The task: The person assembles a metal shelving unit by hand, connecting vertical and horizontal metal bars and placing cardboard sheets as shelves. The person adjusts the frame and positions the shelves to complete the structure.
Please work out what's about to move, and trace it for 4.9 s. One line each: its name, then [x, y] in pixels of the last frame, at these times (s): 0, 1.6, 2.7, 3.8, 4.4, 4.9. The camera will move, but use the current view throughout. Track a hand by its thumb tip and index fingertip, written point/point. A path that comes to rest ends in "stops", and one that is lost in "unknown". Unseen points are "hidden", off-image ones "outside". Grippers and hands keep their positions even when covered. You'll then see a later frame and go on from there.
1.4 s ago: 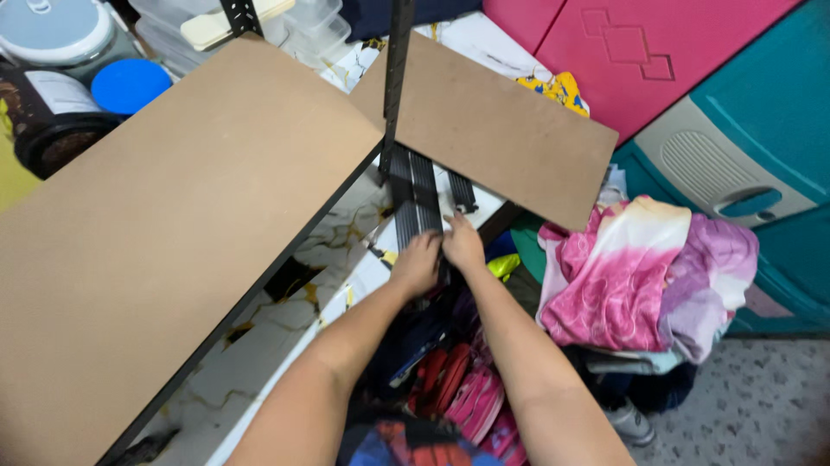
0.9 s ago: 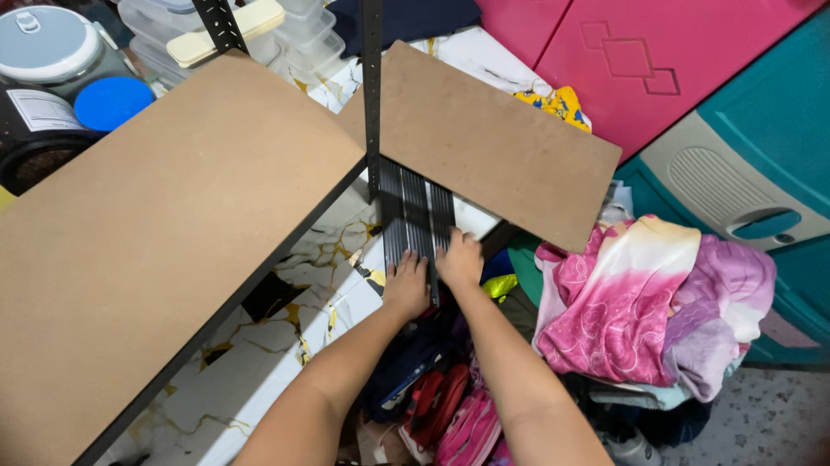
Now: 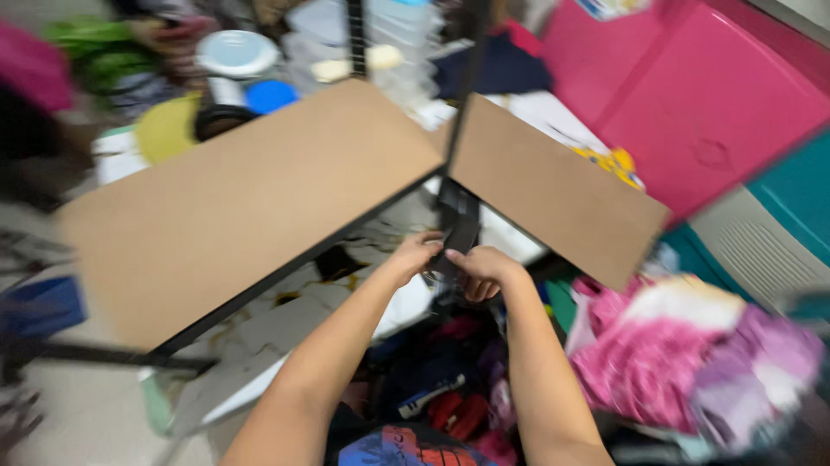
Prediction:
left hand: [440, 245]/[444, 237] outside unknown
right hand: [451, 252]/[466, 288] outside outside outside outside unknown

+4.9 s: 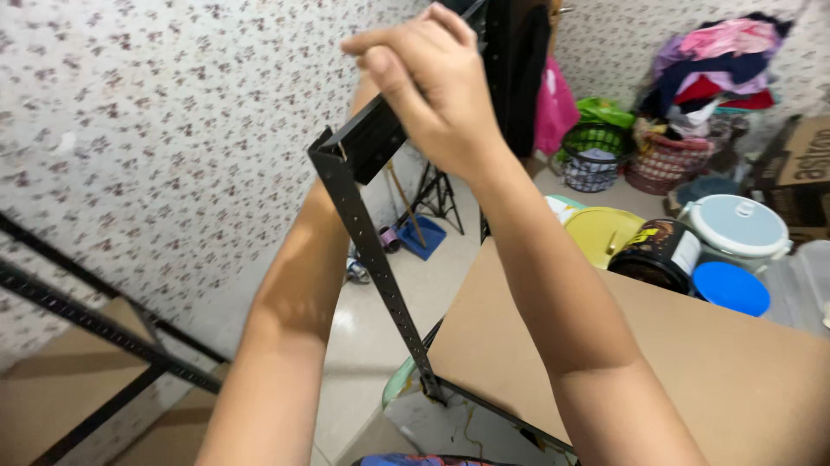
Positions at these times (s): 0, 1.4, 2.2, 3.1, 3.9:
short black metal shelf beam: [383, 123] [466, 87] [439, 113] [454, 123] [380, 135]
left hand: [417, 61]/[420, 41] [380, 174]/[375, 214] [328, 161]/[385, 152] [308, 189]/[412, 177] [502, 217]/[599, 221]
right hand: [392, 68]/[377, 56] [378, 81]/[390, 124] [438, 94]/[446, 146] [484, 126]/[453, 123] [550, 227]/[557, 164]

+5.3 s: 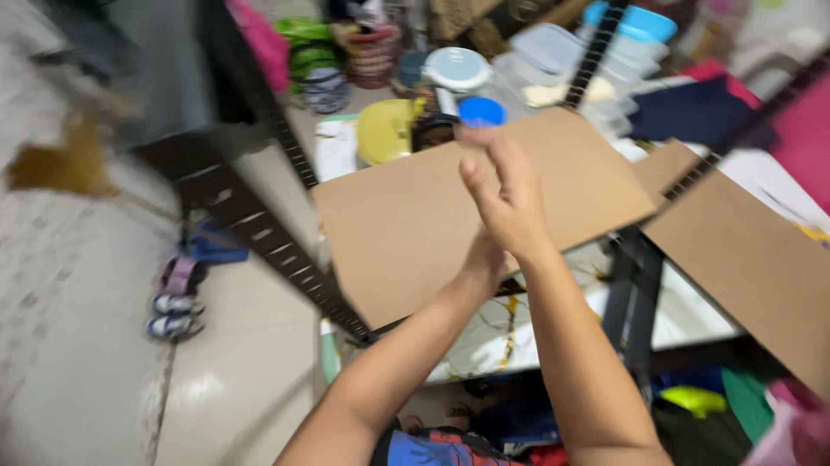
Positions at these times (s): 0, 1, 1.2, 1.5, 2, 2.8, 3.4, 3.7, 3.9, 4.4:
long black metal shelf beam: [619, 298] [619, 298] [619, 298] [619, 298] [614, 302] [605, 344] [554, 173] [536, 80] [475, 27] outside
left hand: [517, 213]/[518, 199] [525, 201]/[545, 200] [592, 257]/[605, 262] [601, 319]/[598, 314] [589, 333]/[581, 305] [594, 336]/[579, 322] [546, 186]/[538, 172] [500, 154]/[490, 141] [419, 97]/[422, 76] outside
right hand: [456, 162]/[456, 129] [452, 181]/[516, 96] [595, 226]/[632, 202] [623, 315]/[633, 308] [604, 323]/[621, 318] [609, 346]/[604, 356] [564, 223]/[559, 241] [530, 122]/[527, 128] [480, 56]/[522, 23] outside

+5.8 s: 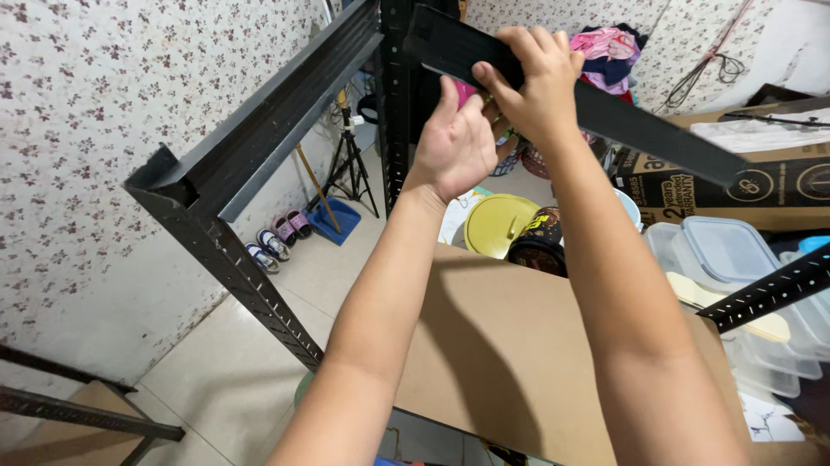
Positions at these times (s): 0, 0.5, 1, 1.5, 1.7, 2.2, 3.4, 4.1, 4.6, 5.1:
long black metal shelf beam: [577, 101] [610, 104] [616, 70] [624, 34] [627, 19] [626, 31] [721, 67] [578, 45] [636, 23] [655, 10]
left hand: [438, 76]/[510, 71] [468, 78]/[503, 79] [428, 88]/[424, 77] [420, 68]/[392, 51] [414, 75]/[393, 51] [419, 81]/[388, 46] outside outside outside outside

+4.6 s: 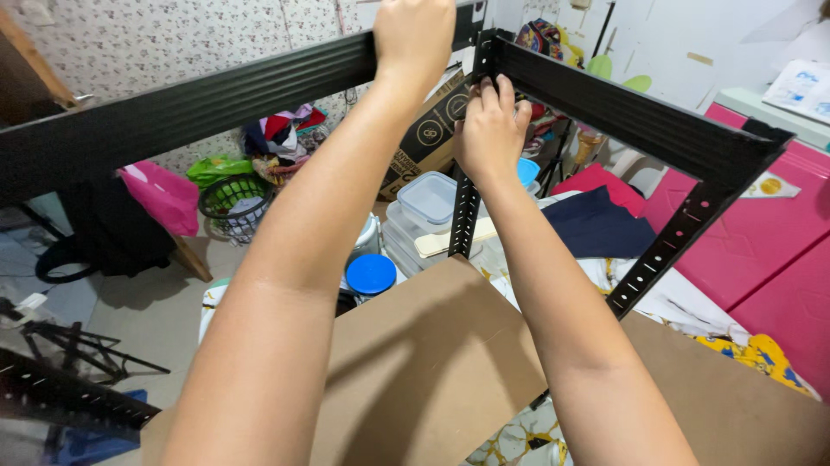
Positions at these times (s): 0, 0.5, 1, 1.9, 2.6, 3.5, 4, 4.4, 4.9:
long black metal shelf beam: [233, 97] [239, 80] [244, 83] [251, 87] [245, 108] hidden hidden hidden hidden
right hand: [466, 124]/[477, 85] [473, 131]/[470, 87] [467, 136]/[467, 85] [528, 71]/[536, 27] [497, 81]/[500, 29] [388, 376]/[374, 334] outside/[339, 425] [351, 451]/[356, 411] [374, 429]/[370, 402]

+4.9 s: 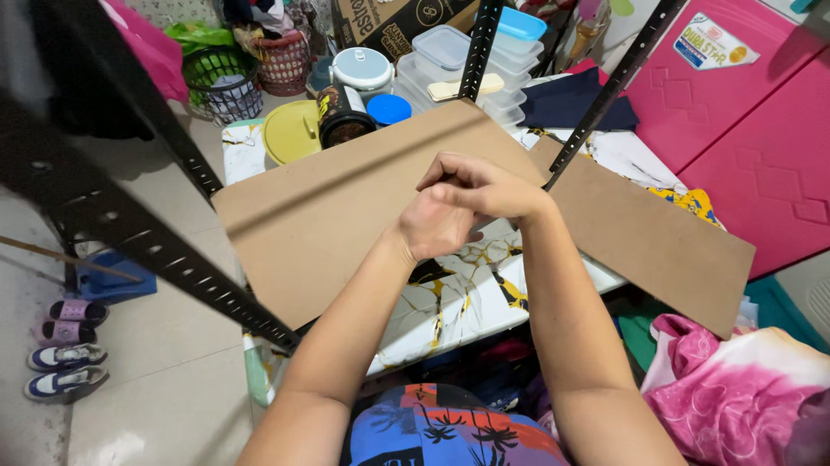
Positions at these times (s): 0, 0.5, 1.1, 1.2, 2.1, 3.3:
long black metal shelf beam: [549, 291] [549, 291] [549, 291] [549, 291] [507, 282] [559, 87]
left hand: [460, 181]/[491, 186] [459, 187]/[481, 190] [538, 203]/[555, 218] [546, 235]/[555, 251] [494, 300]/[487, 289] [505, 165]/[490, 141]
right hand: [434, 200]/[425, 191] [441, 221]/[433, 188] [536, 197]/[531, 186] [562, 213]/[561, 221] [516, 275]/[524, 267] [532, 137]/[547, 120]

